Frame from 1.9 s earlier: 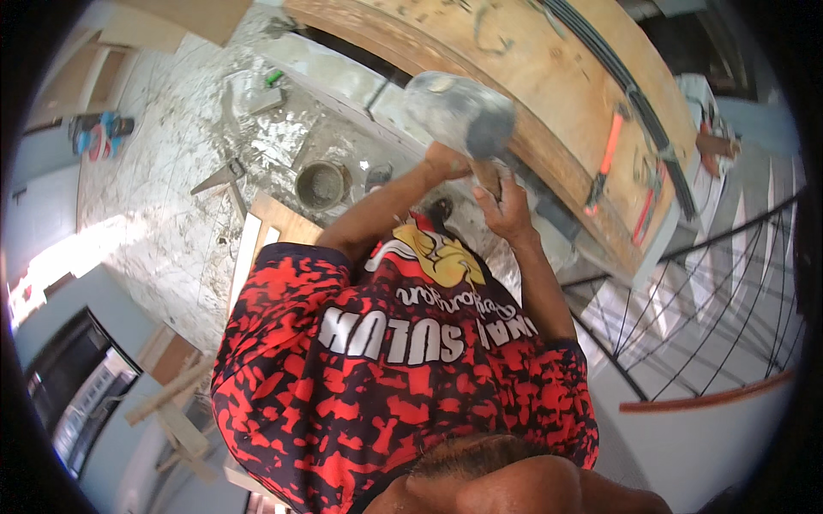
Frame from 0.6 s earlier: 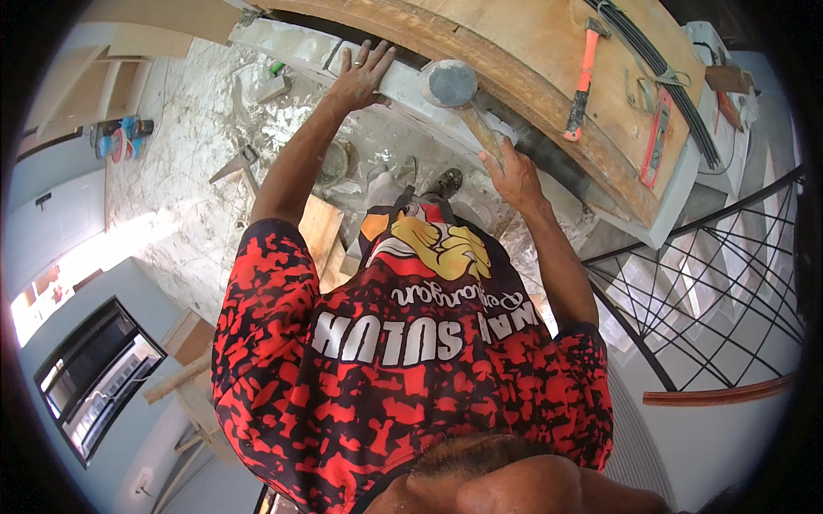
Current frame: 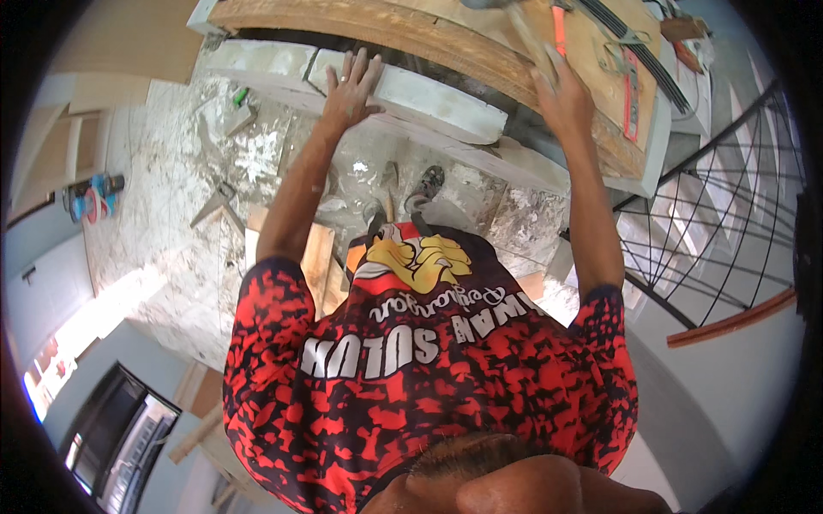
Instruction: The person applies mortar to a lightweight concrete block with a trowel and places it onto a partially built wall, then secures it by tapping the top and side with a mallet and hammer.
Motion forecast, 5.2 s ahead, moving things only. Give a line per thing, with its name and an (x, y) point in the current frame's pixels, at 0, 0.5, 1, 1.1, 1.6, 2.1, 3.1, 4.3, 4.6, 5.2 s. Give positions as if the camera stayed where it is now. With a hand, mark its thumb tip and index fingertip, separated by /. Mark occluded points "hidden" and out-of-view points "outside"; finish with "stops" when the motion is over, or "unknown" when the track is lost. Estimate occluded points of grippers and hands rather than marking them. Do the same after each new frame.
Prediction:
rubber mallet with wooden handle: (521, 23) outside stops
orange-handled claw hammer: (559, 28) (559, 28) (559, 28) (559, 28) (559, 28) (559, 28) (559, 28) (559, 28) (572, 44) (413, 99)
left hand: (380, 106)/(376, 59) (335, 167)/(328, 160) (300, 91)/(304, 90) (299, 91)/(302, 90) (300, 90)/(305, 89) (302, 72)/(306, 74) (360, 258)/(353, 254) (388, 186)/(385, 179) (313, 103)/(313, 99) (306, 60)/(307, 60)
right hand: (536, 73)/(549, 50) (505, 99)/(506, 89) (491, 152)/(489, 148) (489, 153)/(489, 148) (488, 152)/(491, 145) (521, 194)/(515, 192) (462, 224)/(461, 230) (523, 91)/(537, 73) (571, 53)/(582, 58) (436, 135)/(442, 125)

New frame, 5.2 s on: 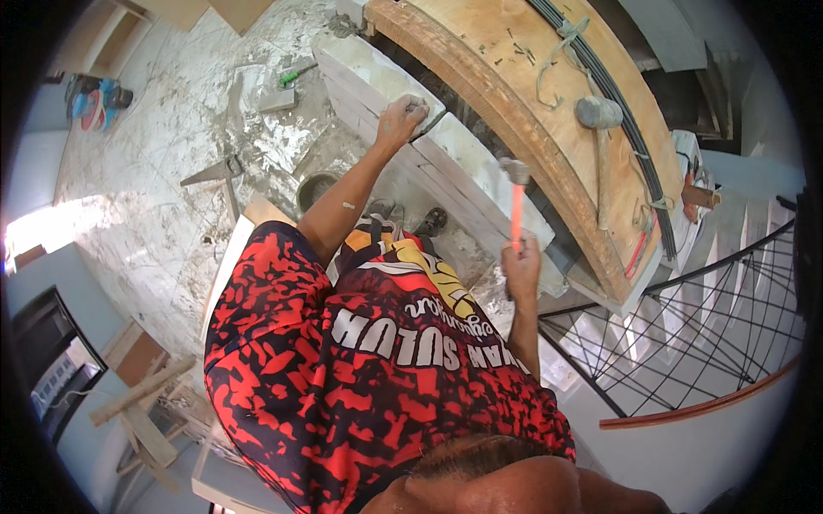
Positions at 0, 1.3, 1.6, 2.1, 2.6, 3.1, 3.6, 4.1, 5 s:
orange-handled claw hammer: (517, 208) (464, 107) (466, 103) (470, 71) (463, 87) (460, 118) (465, 94) (484, 107) (539, 53)
left hand: (425, 109)/(420, 107) (429, 109)/(426, 109) (430, 109)/(426, 109) (432, 116)/(419, 108) (448, 134)/(404, 120) (448, 134)/(403, 121) (449, 134)/(404, 120) (448, 137)/(405, 123) (346, 206)/(353, 205)
right hand: (515, 238)/(518, 230) (488, 143)/(475, 123) (488, 138)/(478, 120) (492, 127)/(483, 100) (492, 138)/(479, 118) (487, 143)/(474, 124) (495, 143)/(487, 122) (515, 150)/(513, 140) (487, 128)/(487, 124)

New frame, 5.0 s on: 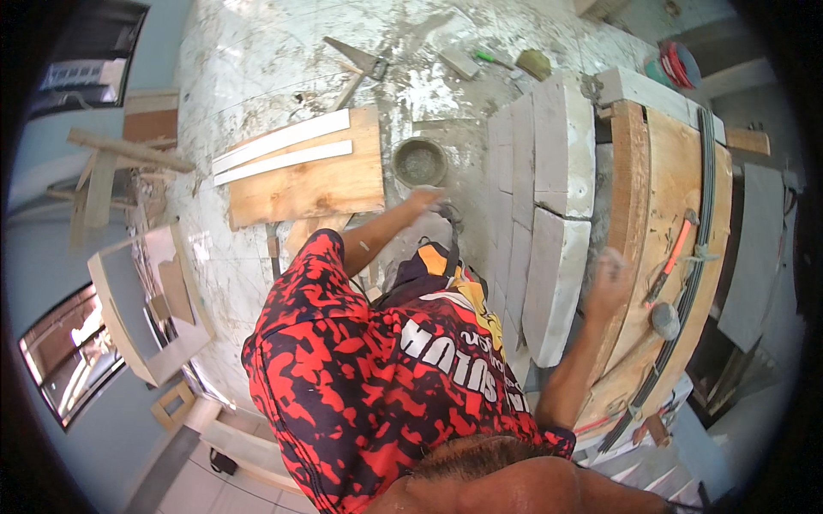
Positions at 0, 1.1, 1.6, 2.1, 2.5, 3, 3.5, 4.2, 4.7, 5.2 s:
mortar bucket: (419, 163) (419, 163) (419, 163) (419, 163) (420, 164) (420, 154) (441, 170) (448, 185) (448, 189) (447, 193)
trowel with wooden handle: hidden (437, 236) (437, 236) (437, 236) (437, 236) (439, 229) (495, 217) (535, 234) (485, 226) (518, 314)
left hand: (446, 194)/(448, 198) (397, 329)/(396, 325) (359, 373)/(361, 369) (413, 229)/(410, 223) (408, 176)/(399, 171) (391, 150)/(397, 149) (416, 150)/(422, 149) (438, 162)/(442, 160) (436, 162)/(441, 165) (440, 165)/(441, 171)
right hand: (605, 259)/(606, 256) (445, 349)/(452, 345) (418, 385)/(419, 384) (452, 262)/(457, 260) (454, 246)/(454, 236) (438, 253)/(440, 244) (483, 239)/(492, 238) (519, 252)/(529, 247) (478, 251)/(491, 245) (497, 306)/(510, 310)

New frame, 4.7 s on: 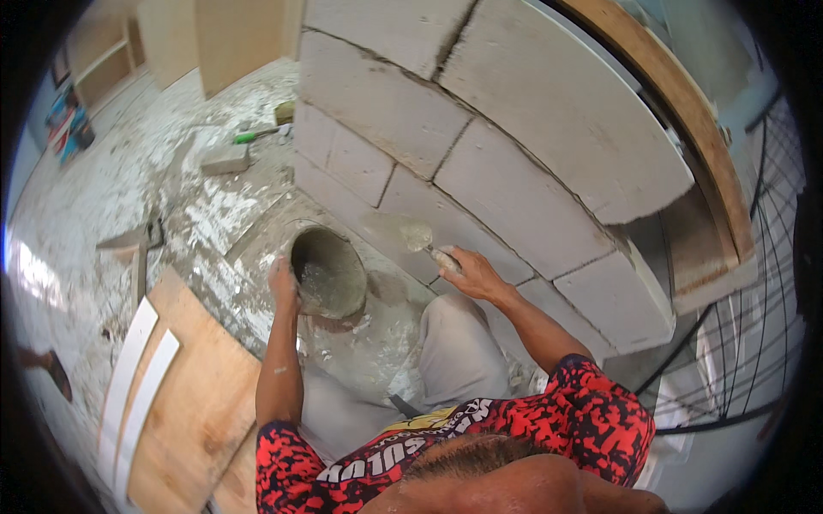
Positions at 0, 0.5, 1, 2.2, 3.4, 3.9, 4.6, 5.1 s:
mortar bucket: (327, 272) (333, 282) (334, 276) (318, 288) (258, 276) (177, 306) (180, 343) (181, 339)
trowel with wooden handle: (411, 239) (576, 241) (430, 257) (451, 157) (429, 152) (424, 152) (365, 144) (349, 149)
left hand: (281, 257)/(291, 258) (291, 260)/(298, 267) (293, 257)/(299, 259) (281, 263)/(283, 264) (215, 276)/(218, 275) (145, 355)/(146, 341) (154, 389)/(155, 377) (151, 384)/(153, 371)
right hand: (441, 273)/(445, 251) (549, 276)/(559, 264) (465, 283)/(473, 259) (443, 216)/(451, 208) (411, 208)/(422, 196) (401, 207)/(408, 201) (365, 192)/(379, 185) (351, 183)/(365, 176)

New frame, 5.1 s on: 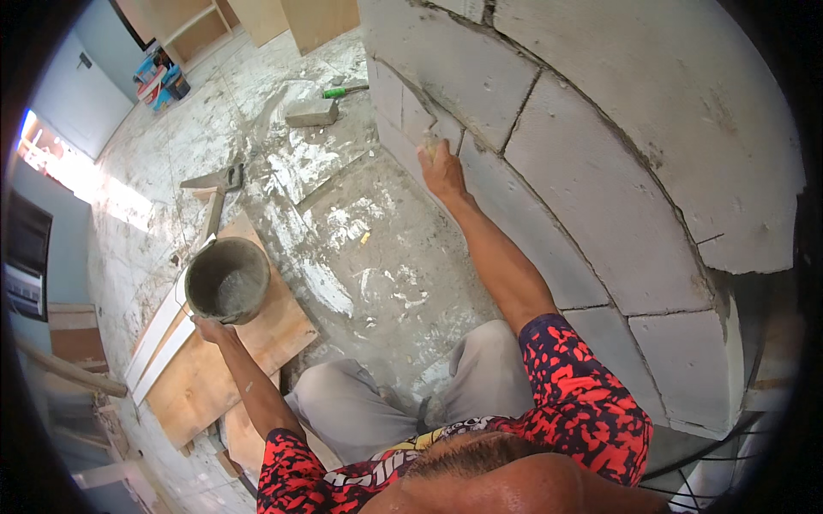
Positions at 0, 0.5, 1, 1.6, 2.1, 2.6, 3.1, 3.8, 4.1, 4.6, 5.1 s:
mortar bucket: (228, 280) (259, 309) (397, 378) (386, 361) (395, 356) (397, 360) (395, 362) (364, 317) (369, 293) (395, 316) (464, 322)
trowel with wooden handle: (422, 113) (409, 107) (391, 86) (383, 92) (450, 122) (484, 153) (640, 299) (464, 284) (407, 280) (418, 326) (478, 326)
left hand: (194, 313)/(200, 302) (191, 314)/(204, 306) (345, 343)/(349, 358) (341, 333)/(347, 333) (355, 326)/(361, 331) (358, 336)/(362, 338) (346, 342)/(355, 342) (292, 296)/(310, 300) (306, 276)/(321, 285) (346, 299)/(355, 308) (422, 296)/(427, 310)
right hand: (416, 151)/(437, 145) (401, 144)/(418, 144) (391, 135)/(410, 129) (392, 134)/(410, 126) (441, 177)/(457, 173) (473, 207)/(488, 199) (587, 334)/(586, 315) (507, 313)/(505, 285) (458, 309)/(462, 288) (442, 372)/(444, 352) (503, 350)/(500, 344)

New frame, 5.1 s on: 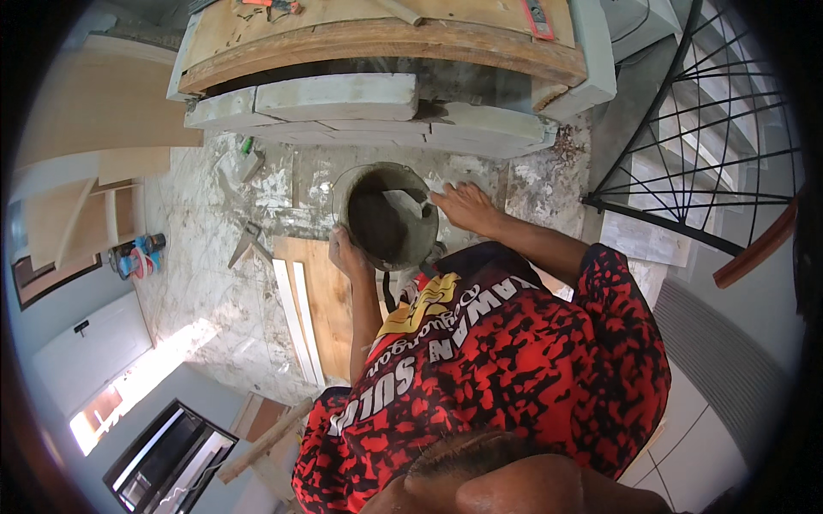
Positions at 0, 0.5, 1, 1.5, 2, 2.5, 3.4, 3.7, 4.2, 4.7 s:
mortar bucket: (387, 216) (434, 186) (442, 170) (437, 164) (397, 185) (368, 209) (376, 203) (379, 206) (374, 212) (374, 212)
trowel with wooden handle: (409, 203) (454, 203) (468, 181) (482, 161) (469, 131) (431, 122) (440, 113) (469, 116) (429, 118) (443, 107)
left hand: (337, 229)/(350, 234) (380, 200)/(395, 207) (394, 198)/(401, 196) (391, 183)/(400, 176) (348, 197)/(357, 195) (322, 224)/(330, 220) (326, 218)/(334, 214) (327, 223)/(336, 217) (326, 230)/(335, 223) (325, 229)/(333, 224)
right hand: (447, 206)/(443, 200) (491, 194)/(477, 188) (513, 186)/(504, 167) (512, 189)/(512, 168) (476, 173)/(492, 155) (441, 168)/(455, 144) (458, 161)/(467, 136) (470, 150)/(482, 135) (440, 161)/(452, 141) (448, 143)/(465, 130)

